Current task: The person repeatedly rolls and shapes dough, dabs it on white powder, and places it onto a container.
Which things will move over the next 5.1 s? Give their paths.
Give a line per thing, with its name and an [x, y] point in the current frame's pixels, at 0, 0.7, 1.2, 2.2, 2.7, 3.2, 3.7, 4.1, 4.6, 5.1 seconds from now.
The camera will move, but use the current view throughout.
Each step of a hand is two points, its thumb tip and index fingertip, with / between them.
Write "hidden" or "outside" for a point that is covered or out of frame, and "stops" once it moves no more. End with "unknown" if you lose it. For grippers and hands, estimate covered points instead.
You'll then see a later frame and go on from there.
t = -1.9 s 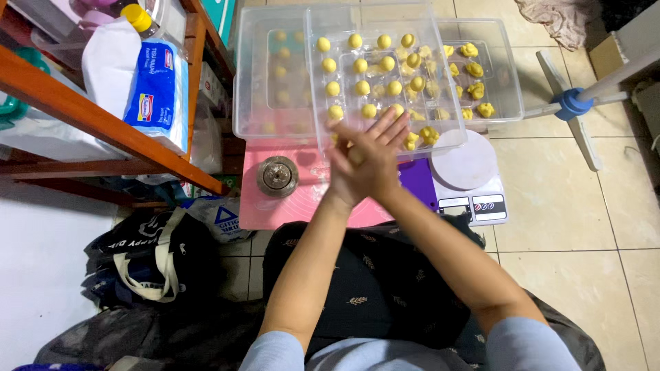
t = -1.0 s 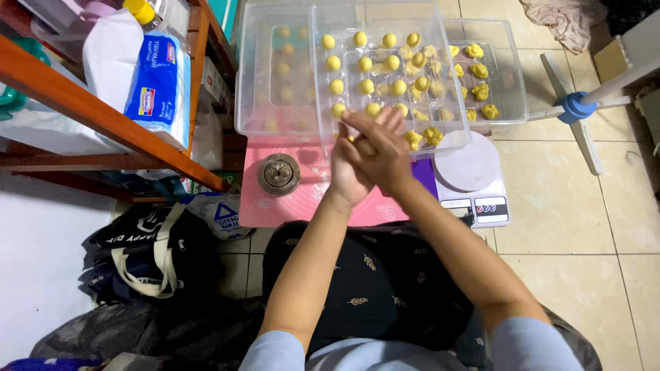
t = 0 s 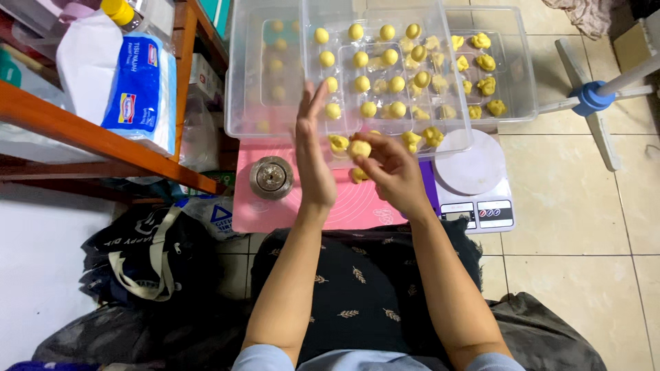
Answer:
yellow dough ball: [359, 149] [378, 139] [372, 134] [372, 138] [370, 142] [372, 133] [374, 135] [383, 126] [374, 127] [315, 170]
left hand: [302, 128]/[323, 83] [365, 121]/[381, 122] [361, 128]/[368, 111] [360, 131]/[368, 120] [356, 122]/[377, 130] [360, 129]/[369, 114] [369, 128]/[376, 110] [349, 123]/[361, 97] [343, 128]/[358, 102] [242, 122]/[272, 85]
right hand: [359, 158]/[362, 130] [378, 137]/[375, 123] [393, 135]/[399, 102] [372, 141]/[379, 125] [372, 141]/[376, 135] [369, 140]/[382, 128] [376, 133]/[379, 133] [380, 132]/[385, 115] [389, 130]/[392, 115] [328, 172]/[324, 158]

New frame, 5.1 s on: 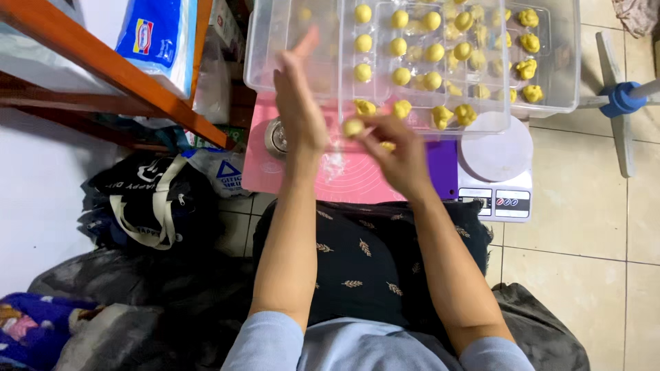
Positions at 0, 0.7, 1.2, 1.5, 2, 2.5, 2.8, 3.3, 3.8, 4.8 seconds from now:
yellow dough ball: [353, 128] [330, 155] [338, 157] [428, 69] [464, 80] [469, 79] stops
yellow dough piece: [464, 114] [464, 114] [464, 114] [464, 114] [464, 114] [466, 115] [467, 116] [379, 70] [395, 99] [396, 122]
left hand: [283, 61]/[313, 28] [283, 50]/[325, 34] [295, 48]/[334, 36] [278, 40]/[317, 25] [333, 32]/[365, 31] [356, 37]/[381, 38] [369, 44]/[392, 48] [355, 39]/[391, 23] [357, 69]/[409, 60] [373, 79]/[427, 80]
right hand: [356, 135]/[354, 120] [331, 158]/[326, 155] [333, 161]/[335, 158] [418, 86]/[425, 61] [469, 81]/[464, 75] [458, 112]/[456, 105] [464, 111]/[460, 106] [370, 105]/[375, 79] [389, 73]/[380, 53] [367, 97]/[366, 87]

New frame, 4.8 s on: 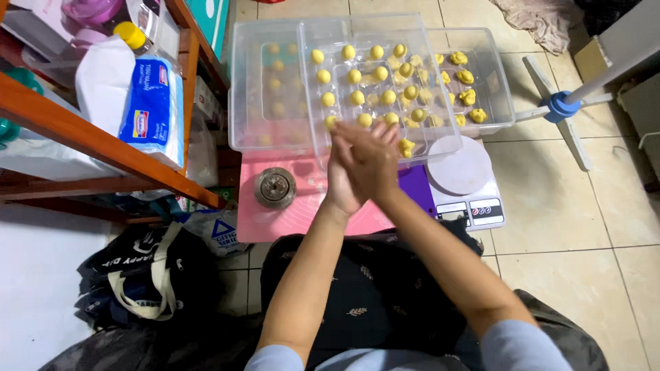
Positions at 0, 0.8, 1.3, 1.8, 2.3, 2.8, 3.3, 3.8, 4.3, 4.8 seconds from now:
yellow dough piece: [359, 158] [337, 181] [352, 165] [342, 170] [344, 186] [360, 159] [340, 183] [359, 162] [345, 177] [354, 169]
left hand: [337, 127]/[380, 121] [301, 134]/[351, 111] [327, 140]/[380, 123] [314, 131]/[360, 118] [317, 129]/[368, 110] [335, 126]/[372, 116] [306, 134]/[353, 110] [339, 133]/[390, 122] [306, 135]/[352, 112] [324, 128]/[362, 120]
right hand: [335, 142]/[332, 134] [325, 180]/[323, 171] [338, 159]/[339, 149] [337, 158]/[336, 142] [318, 185]/[314, 172] [342, 147]/[341, 132] [323, 190]/[327, 170] [332, 179]/[338, 158] [338, 187]/[347, 164] [334, 158]/[338, 137]

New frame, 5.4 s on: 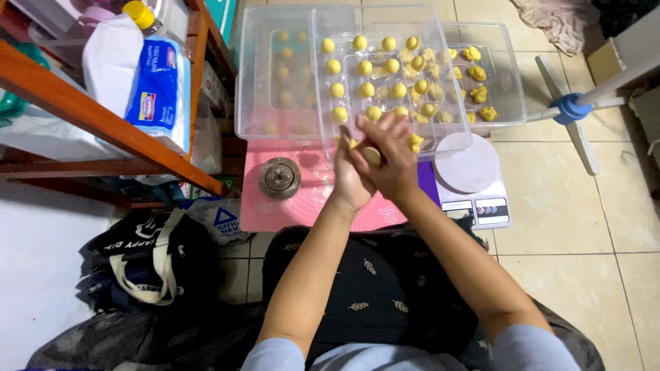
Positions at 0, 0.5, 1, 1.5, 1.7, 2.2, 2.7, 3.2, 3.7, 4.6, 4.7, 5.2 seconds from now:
yellow dough piece: [370, 156] [357, 176] [374, 157] [360, 174] [375, 154] [358, 178] [375, 152] [357, 177] [375, 153] [358, 169] [371, 155] [355, 176]
left hand: [320, 129]/[367, 109] [326, 125]/[377, 104] [340, 125]/[388, 111] [332, 124]/[390, 104] [324, 127]/[373, 108] [331, 127]/[374, 101] [324, 127]/[369, 107] [323, 124]/[371, 101] [323, 129]/[367, 109] [316, 127]/[361, 105] [323, 130]/[367, 108] [331, 120]/[382, 103]
right hand: [353, 152]/[361, 127] [332, 181]/[337, 155] [356, 154]/[364, 128] [334, 181]/[346, 153] [350, 147]/[364, 122] [332, 183]/[340, 160] [352, 148]/[360, 125] [331, 184]/[341, 158] [350, 144]/[361, 119] [337, 174]/[344, 151] [351, 148]/[358, 125] [327, 180]/[336, 159]

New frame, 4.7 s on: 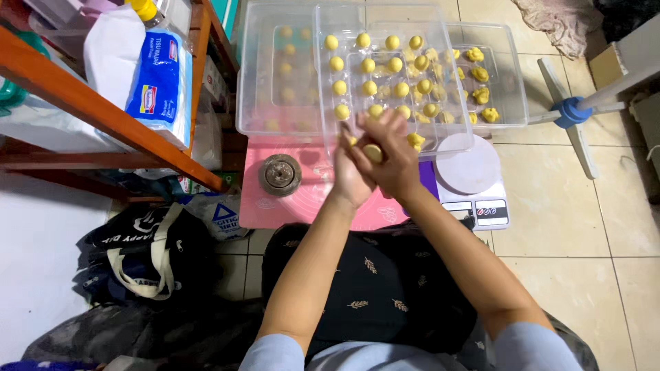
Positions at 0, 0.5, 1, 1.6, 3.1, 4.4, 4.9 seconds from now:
yellow dough piece: [372, 154] [356, 175] [372, 157] [360, 166] [362, 156] [374, 140] [377, 145]
left hand: [324, 128]/[369, 106] [332, 117]/[384, 102] [339, 125]/[390, 111] [318, 124]/[367, 104] [331, 121]/[378, 104] [371, 122]/[378, 120] [367, 123]/[383, 133]
right hand: [352, 147]/[360, 123] [328, 178]/[337, 157] [348, 154]/[356, 130] [345, 177]/[346, 151] [350, 131]/[399, 115] [369, 156]/[383, 114] [382, 139]/[379, 132]

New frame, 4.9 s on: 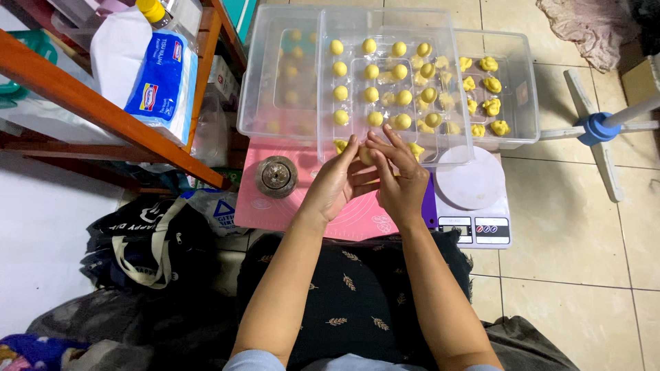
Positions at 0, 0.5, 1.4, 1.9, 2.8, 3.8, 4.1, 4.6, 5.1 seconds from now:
yellow dough piece: [366, 156] [365, 142] [363, 144] [364, 144] [368, 143] [375, 132] [372, 137] [319, 197] [319, 196]
left hand: [357, 133]/[376, 143] [357, 138]/[367, 125] [356, 132]/[368, 122] [355, 125]/[369, 119] [363, 136]/[371, 122] [344, 126]/[366, 112] [341, 130]/[354, 101] [245, 100]/[281, 82] [266, 101]/[302, 89]
right hand: [370, 151]/[367, 143] [362, 149]/[376, 136] [367, 147]/[377, 134] [371, 144]/[374, 140] [366, 145]/[371, 142] [388, 138]/[389, 127] [379, 142]/[382, 133] [321, 198]/[320, 196] [323, 197]/[321, 193]

